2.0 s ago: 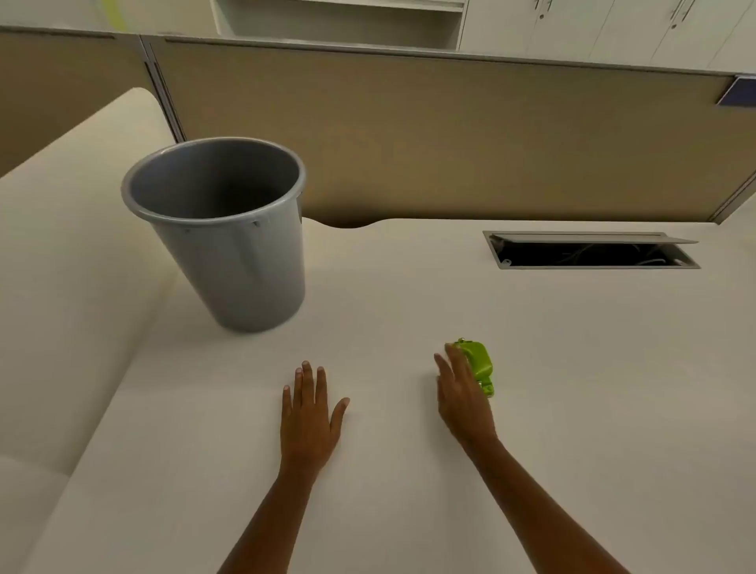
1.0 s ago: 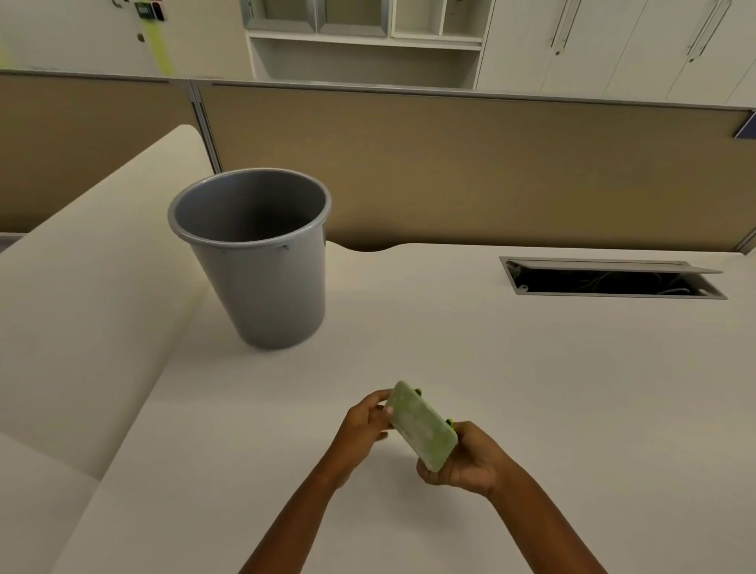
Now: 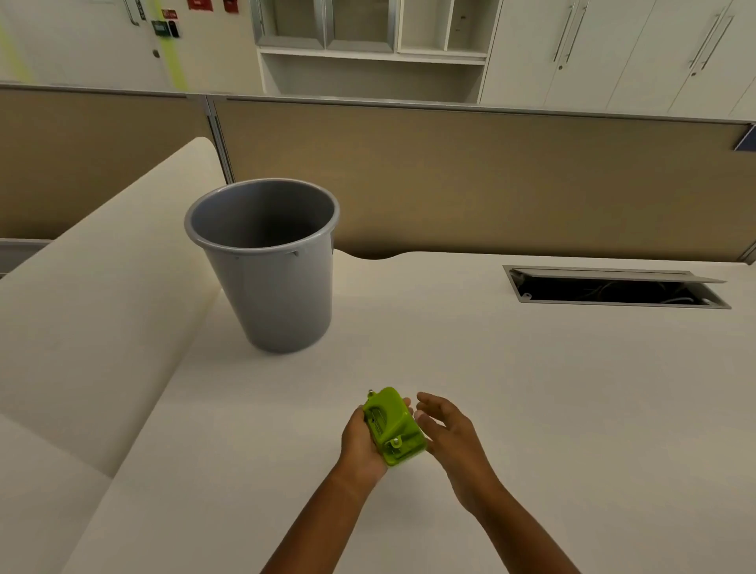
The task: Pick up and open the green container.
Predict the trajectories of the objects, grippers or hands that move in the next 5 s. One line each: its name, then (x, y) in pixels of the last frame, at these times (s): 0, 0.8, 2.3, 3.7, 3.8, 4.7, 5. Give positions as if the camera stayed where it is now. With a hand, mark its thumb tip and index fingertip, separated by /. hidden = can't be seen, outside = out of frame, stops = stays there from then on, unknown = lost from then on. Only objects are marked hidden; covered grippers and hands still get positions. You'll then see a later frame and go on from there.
green hole punch top (lid): (395, 426) (382, 414) (421, 377) (408, 424) (409, 425) (412, 425) (413, 412)
left hand: (375, 400)/(405, 397) (364, 389)/(389, 384) (409, 411)/(421, 393) (389, 401)/(410, 399) (391, 403)/(412, 402) (389, 402)/(422, 401) (382, 397)/(416, 399)
right hand: (414, 412)/(411, 394) (418, 421)/(398, 424) (426, 368)/(421, 380) (424, 380)/(413, 397) (427, 383)/(416, 399) (413, 395)/(412, 384) (425, 389)/(412, 385)

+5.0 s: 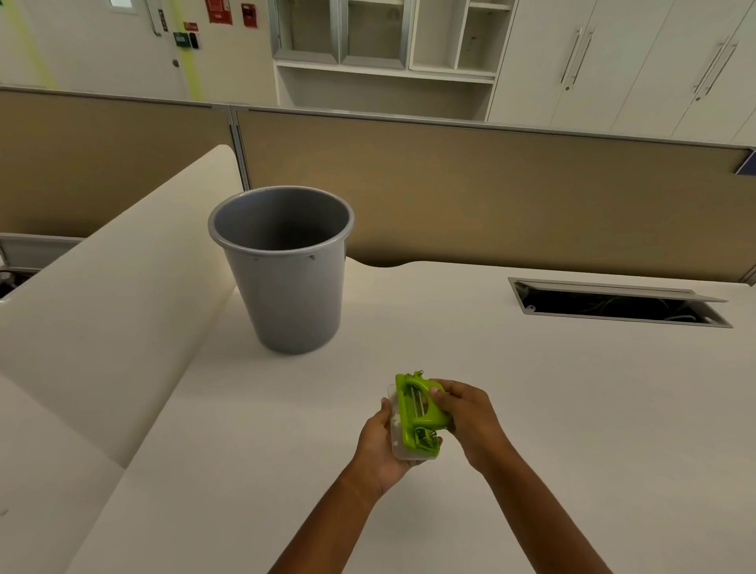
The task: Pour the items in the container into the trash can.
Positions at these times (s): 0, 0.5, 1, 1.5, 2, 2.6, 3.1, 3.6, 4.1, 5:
green hole punch top (lid): (421, 413) (456, 398) (450, 406) (469, 407) (467, 419) (467, 421) (452, 415) (442, 389) (464, 394) (473, 411)
transparent plastic tray container: (398, 428) (417, 415) (415, 417) (417, 415) (414, 416) (412, 414) (416, 425) (417, 420) (410, 414) (410, 419)
left hand: (390, 399)/(423, 401) (396, 390)/(439, 395) (397, 389)/(439, 394) (395, 391)/(433, 397) (392, 391)/(440, 400) (387, 389)/(435, 400) (396, 397)/(432, 403) stops
right hand: (432, 391)/(420, 387) (456, 423)/(441, 390) (457, 396)/(443, 389) (463, 418)/(443, 404) (485, 383)/(437, 402) (450, 402)/(434, 405) (438, 402)/(434, 389) (434, 405)/(431, 366) (459, 388)/(444, 380) (461, 386)/(441, 391)

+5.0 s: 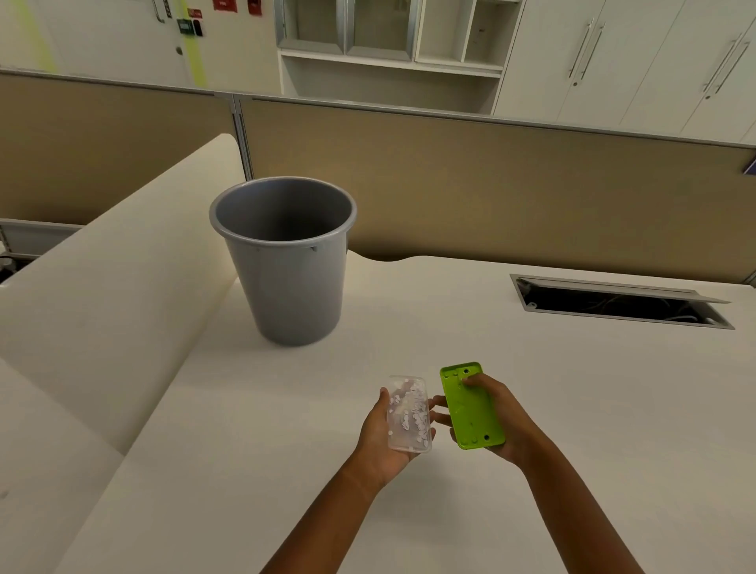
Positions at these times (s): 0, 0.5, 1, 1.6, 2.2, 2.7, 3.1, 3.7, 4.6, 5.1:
green hole punch top (lid): (471, 406) (469, 403) (471, 413) (454, 413) (467, 404) (482, 414) (477, 410) (480, 412) stops
transparent plastic tray container: (409, 413) (412, 416) (415, 420) (419, 422) (400, 416) (390, 410) (390, 407) (393, 400) (398, 375) (383, 302)
left hand: (388, 389)/(427, 396) (393, 389)/(433, 396) (392, 393)/(432, 403) (399, 396)/(434, 402) (381, 392)/(419, 401) (371, 388)/(408, 398) (369, 386)/(405, 391) (374, 379)/(409, 383) (376, 361)/(389, 359) (310, 290)/(275, 273)
right hand: (460, 380)/(440, 385) (457, 381)/(438, 387) (438, 396)/(441, 389) (430, 388)/(432, 382) (458, 380)/(456, 389) (465, 403)/(493, 395) (462, 401)/(492, 392) (480, 400)/(494, 391) (416, 373)/(387, 372) (401, 302)/(369, 302)

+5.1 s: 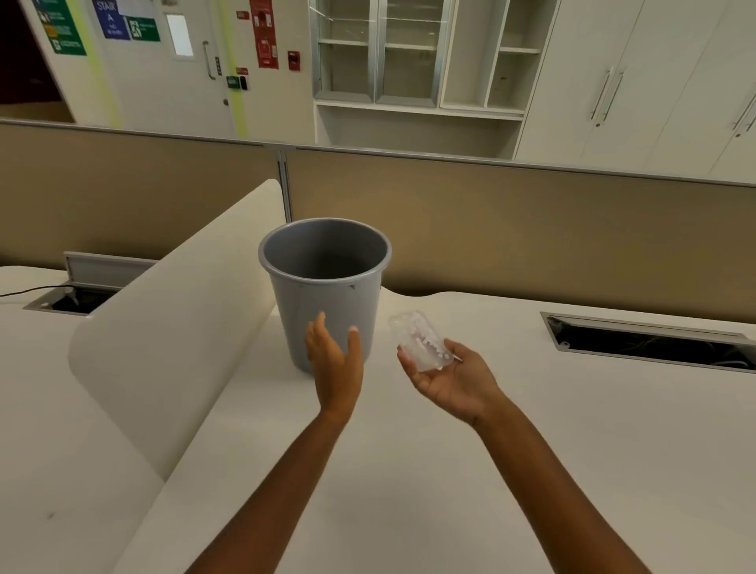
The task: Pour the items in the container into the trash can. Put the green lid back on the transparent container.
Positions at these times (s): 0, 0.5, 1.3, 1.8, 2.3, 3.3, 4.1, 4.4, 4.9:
transparent plastic tray container: (421, 341) (369, 246) (327, 275) (330, 249) (337, 248) (441, 332) (449, 437) (445, 441) (438, 443)
left hand: (351, 327)/(319, 310) (334, 267)/(286, 247) (342, 272)/(275, 250) (341, 270)/(275, 250) (340, 270)/(275, 251) (367, 326)/(327, 304) (431, 425)/(460, 422) (428, 430)/(452, 426) (423, 433)/(447, 426)
right hand: (438, 341)/(407, 340) (385, 242)/(362, 247) (308, 258)/(320, 263) (334, 233)/(341, 239) (342, 233)/(348, 240) (461, 337)/(448, 340) (472, 452)/(462, 450) (533, 453)/(540, 439) (525, 445)/(529, 447)

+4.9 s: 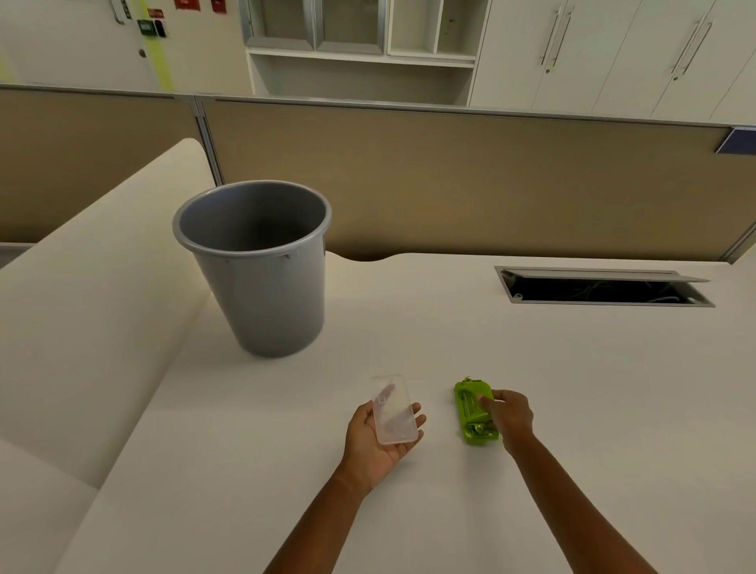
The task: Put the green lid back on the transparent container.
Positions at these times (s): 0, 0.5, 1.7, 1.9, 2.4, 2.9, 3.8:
green hole punch top (lid): (475, 411) (409, 411) (406, 414) (406, 414) (405, 422) (402, 427) (407, 439)
left hand: (378, 401)/(402, 391) (383, 406)/(409, 403) (384, 411)/(414, 406) (383, 410)/(415, 406) (380, 391)/(412, 394) (377, 391)/(400, 396) (391, 400)/(404, 403)
right hand: (480, 399)/(484, 400) (417, 397)/(416, 396) (408, 401)/(407, 399) (410, 401)/(409, 399) (412, 412)/(409, 405) (406, 411)/(402, 407) (422, 405)/(416, 407)

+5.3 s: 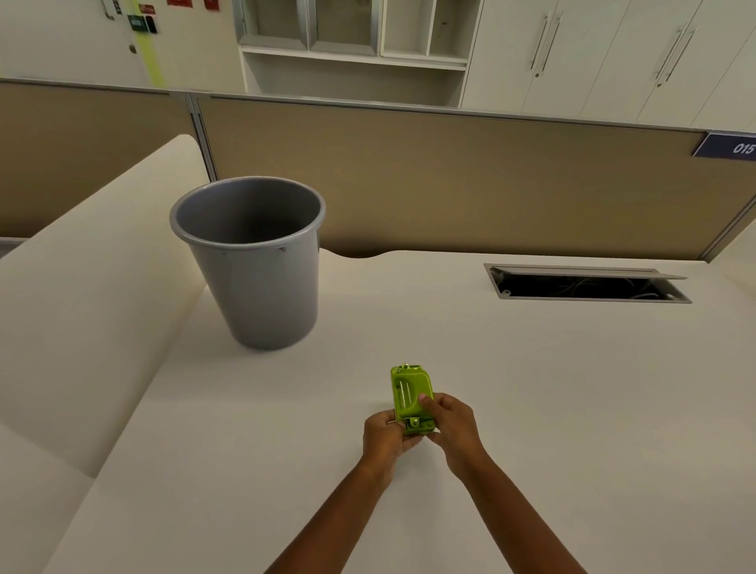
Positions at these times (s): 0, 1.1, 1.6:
green hole punch top (lid): (412, 399) (460, 393) (459, 385)
left hand: (404, 427)/(416, 416) (359, 406)/(341, 375) (361, 403)/(341, 375)
right hand: (418, 397)/(415, 406) (472, 389)/(467, 402) (445, 403)/(451, 388)

